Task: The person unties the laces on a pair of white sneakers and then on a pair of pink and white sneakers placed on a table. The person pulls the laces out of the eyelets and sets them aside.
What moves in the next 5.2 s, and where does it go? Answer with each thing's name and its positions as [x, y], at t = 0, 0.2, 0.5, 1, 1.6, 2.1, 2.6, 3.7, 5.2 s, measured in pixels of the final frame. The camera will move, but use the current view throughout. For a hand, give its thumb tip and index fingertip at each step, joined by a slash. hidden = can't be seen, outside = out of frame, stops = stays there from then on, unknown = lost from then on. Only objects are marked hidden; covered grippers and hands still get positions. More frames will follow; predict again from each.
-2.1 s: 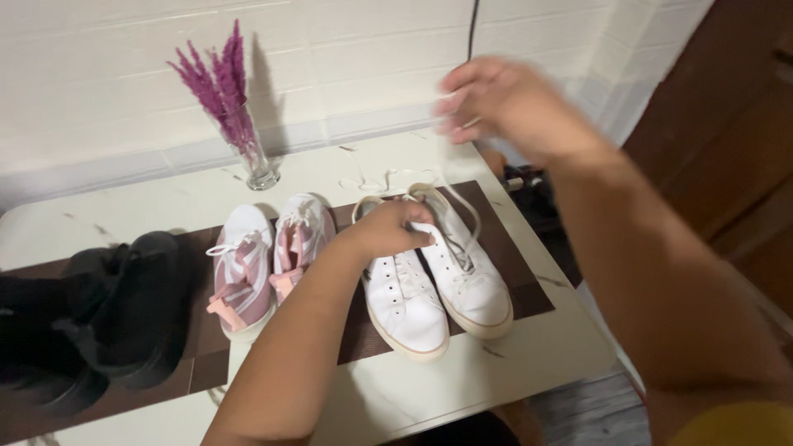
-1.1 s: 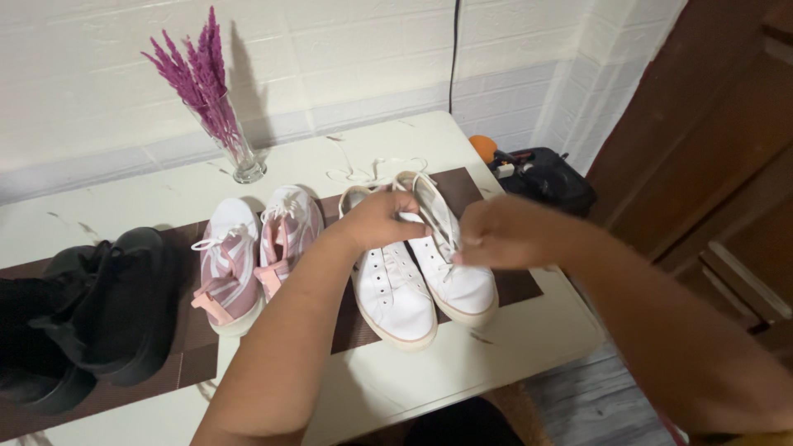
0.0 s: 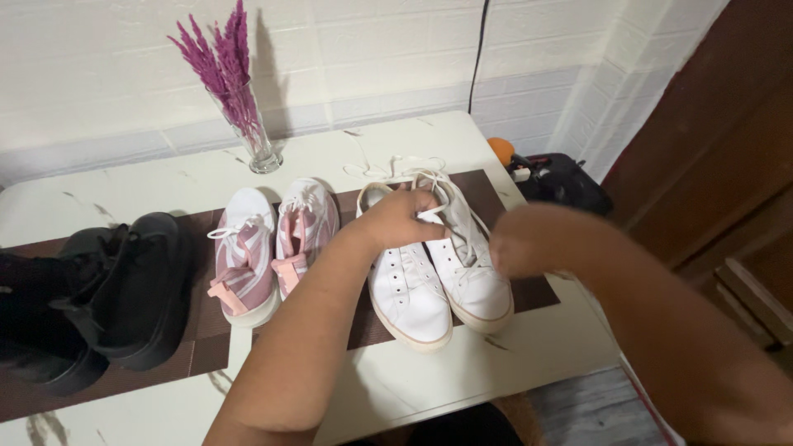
long white shoelace: [471, 248] [473, 258] [471, 257] [503, 236] [490, 253] [469, 262] [463, 254] [469, 261] [507, 194]
left hand: [443, 237]/[432, 227] [444, 237]/[431, 228] [444, 237]/[431, 226] [443, 238]/[433, 220] [444, 238]/[431, 221] [448, 254]/[442, 227] stops
right hand: [496, 261]/[496, 257] [489, 273]/[484, 265] [487, 267]/[485, 265] [558, 177]/[541, 210] [496, 233]/[493, 218] [477, 275]/[484, 270] [459, 274]/[462, 272] [488, 284]/[487, 279] outside

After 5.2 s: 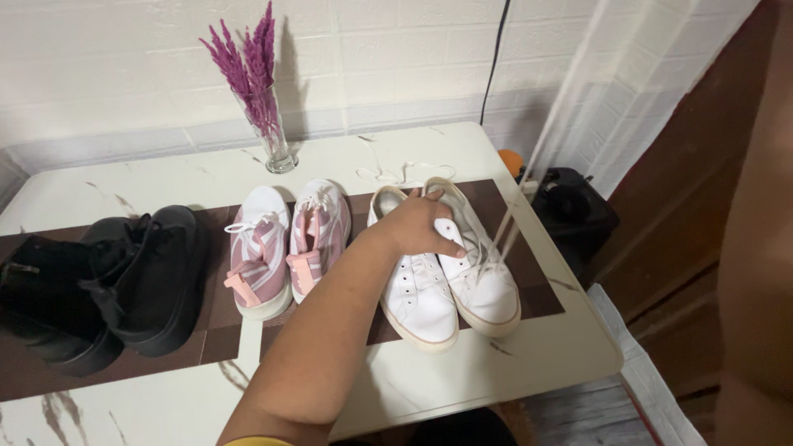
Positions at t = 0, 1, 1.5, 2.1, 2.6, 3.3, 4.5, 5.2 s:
long white shoelace: [520, 198] [482, 270] [490, 254] [487, 264] [478, 275] [481, 286] [489, 276] [476, 268]
left hand: [458, 258]/[450, 231] [462, 203]/[487, 234] [463, 206]/[487, 238] [482, 261]/[488, 251] [474, 269]/[486, 259] [495, 287]/[482, 269] [481, 284]/[472, 274] [473, 249]/[495, 243]
right hand: outside [496, 292]/[492, 279] [515, 255]/[504, 252] [515, 279]/[515, 267] [501, 287]/[498, 278] [517, 276]/[513, 277] [514, 282]/[516, 276] [488, 298]/[488, 288]

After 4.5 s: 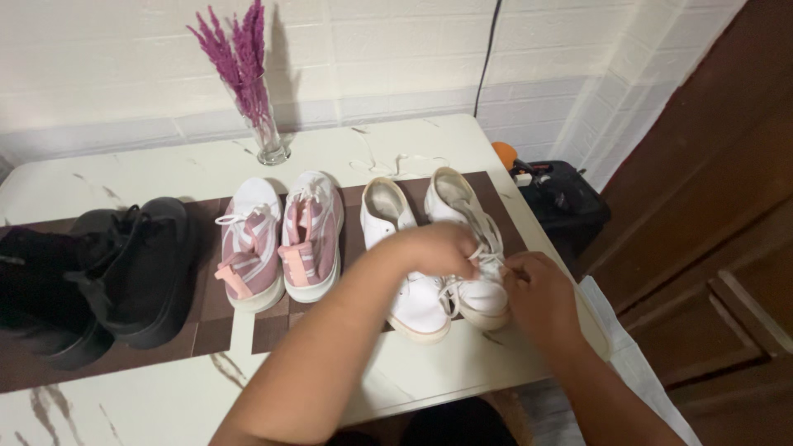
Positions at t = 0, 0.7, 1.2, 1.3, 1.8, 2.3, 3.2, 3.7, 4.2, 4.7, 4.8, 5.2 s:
long white shoelace: [481, 265] [467, 257] [475, 268] [481, 264] [483, 263] [480, 261] [476, 260] [480, 258] [472, 241] [457, 231] [450, 222] [433, 147]
left hand: [472, 273]/[464, 264] [464, 238]/[486, 232] [470, 258]/[483, 253] [480, 266]/[479, 256] [468, 264]/[462, 252] [460, 274]/[484, 260] [459, 288]/[479, 253] [458, 283]/[474, 259] [475, 186]/[485, 198] [468, 177]/[457, 159] [464, 190]/[455, 176] [420, 25]/[439, 19]
right hand: [506, 270]/[507, 265] [479, 286]/[479, 277] [505, 275]/[507, 268] [505, 274]/[508, 267] [537, 263]/[529, 257] [510, 246]/[504, 243] [510, 244]/[505, 242] [518, 248]/[520, 237] [513, 260]/[509, 220] [470, 189]/[463, 182] [460, 150]/[458, 145] [429, 180]/[429, 145]

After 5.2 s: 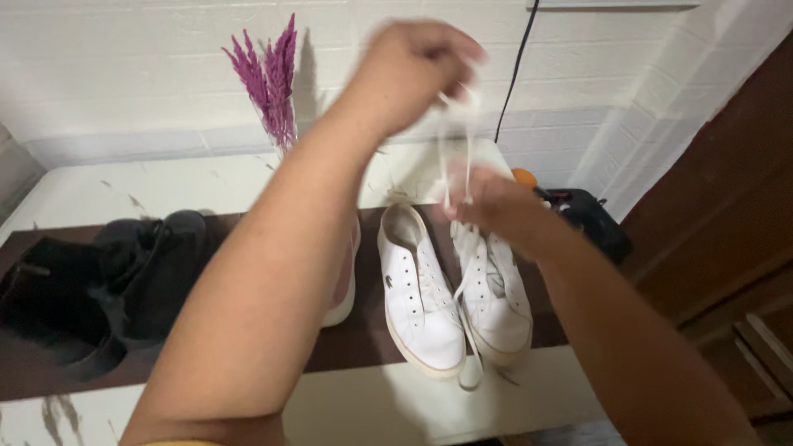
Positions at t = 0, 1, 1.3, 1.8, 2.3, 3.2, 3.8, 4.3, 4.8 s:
white canvas sneaker: [493, 287] [493, 287] [493, 287] [493, 287] [493, 287] [487, 282] [472, 264] stops
white canvas sneaker with logo: [418, 291] [418, 291] [418, 291] [418, 291] [418, 298] [427, 287] [410, 248] stops
long white shoelace: [458, 180] [422, 87] [413, 179] [389, 178] [399, 180] stops
pink and white sneaker: [344, 279] [344, 279] [344, 279] [344, 279] [344, 279] [344, 279] [251, 261] [242, 263] [256, 277]
pink and white sneaker: [326, 253] [326, 253] [326, 253] [326, 253] [326, 253] [326, 253] [321, 255] [316, 254] [330, 273]
left hand: [452, 62]/[470, 57] [416, 57]/[420, 44] [408, 167]/[416, 132] [322, 192]/[311, 184] [411, 262]/[395, 237] [440, 241]/[428, 236] [269, 286]/[255, 270] [257, 283]/[243, 272] [220, 296]/[217, 290]
right hand: [451, 210]/[451, 174] [467, 12]/[460, 13] [423, 163]/[424, 161] [413, 204]/[418, 202] [430, 192]/[449, 188] [455, 233]/[475, 244] [295, 305]/[297, 270] [281, 311]/[276, 288] [286, 272]/[268, 278]

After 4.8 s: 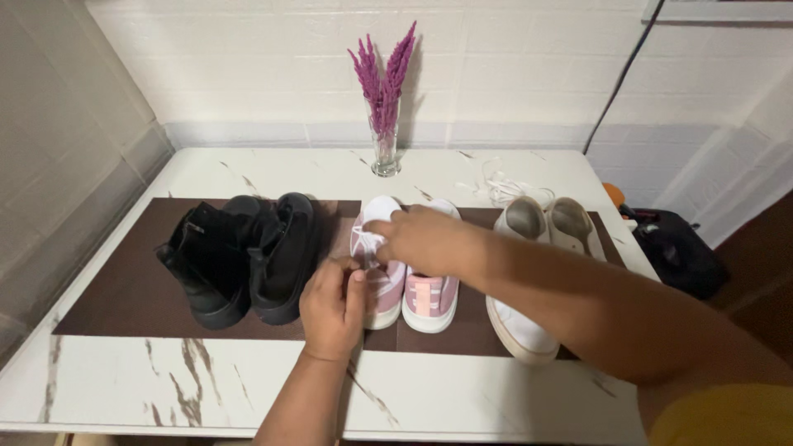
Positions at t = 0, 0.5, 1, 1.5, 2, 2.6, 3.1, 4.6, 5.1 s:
pink and white sneaker: [378, 260] [477, 234] [442, 289] [439, 285] [430, 280] stops
pink and white sneaker: [431, 266] [405, 236] [383, 280] [380, 283] stops
thin white shoelace: [428, 215] [436, 219] [384, 276] [384, 276] [374, 261] [382, 225] [380, 232] [380, 273] [390, 261]
left hand: [359, 271]/[354, 267] [343, 245]/[321, 211] [379, 250]/[370, 224] [361, 255]/[366, 233] [361, 254]/[366, 247] [371, 246]/[377, 253] [371, 251]/[375, 258] [320, 240]/[323, 246] [379, 257]/[373, 236]
right hand: [405, 259]/[387, 263] [397, 186]/[397, 159] [410, 224]/[417, 221] [403, 224]/[409, 210] [379, 247]/[379, 241] [396, 181]/[400, 178] [397, 189]/[383, 189] [448, 213]/[452, 235] [411, 241]/[407, 243]

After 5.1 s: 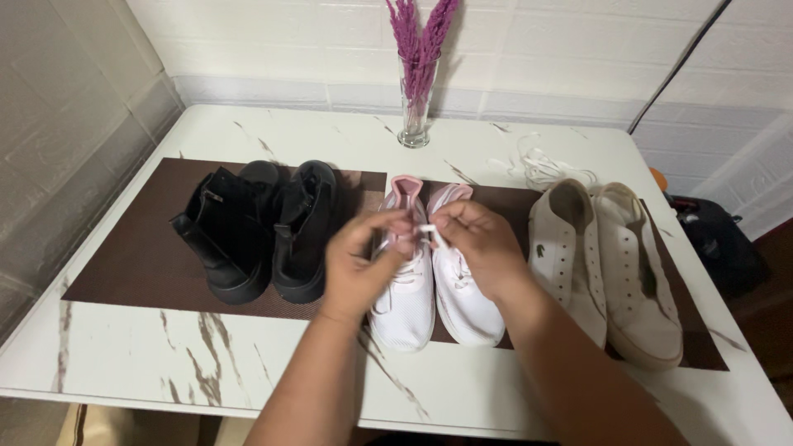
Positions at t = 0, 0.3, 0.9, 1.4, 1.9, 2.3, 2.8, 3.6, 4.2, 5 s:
thin white shoelace: [415, 243] [419, 245] [404, 238] [407, 259] [405, 267] [404, 261] [408, 262] [409, 262] [404, 261] [390, 241]
left hand: [409, 241]/[402, 216] [424, 242]/[420, 217] [379, 223]/[377, 213] [406, 277]/[415, 229] [414, 304]/[404, 229] [413, 304]/[399, 227] [413, 303]/[393, 230] stops
right hand: [441, 223]/[436, 224] [431, 231]/[431, 226] [453, 212]/[449, 199] [417, 262]/[413, 253] [408, 264]/[413, 260] [411, 242]/[414, 242] [425, 253]/[411, 242] [417, 246]/[412, 237] [397, 243]/[396, 235] [357, 179]/[369, 171]

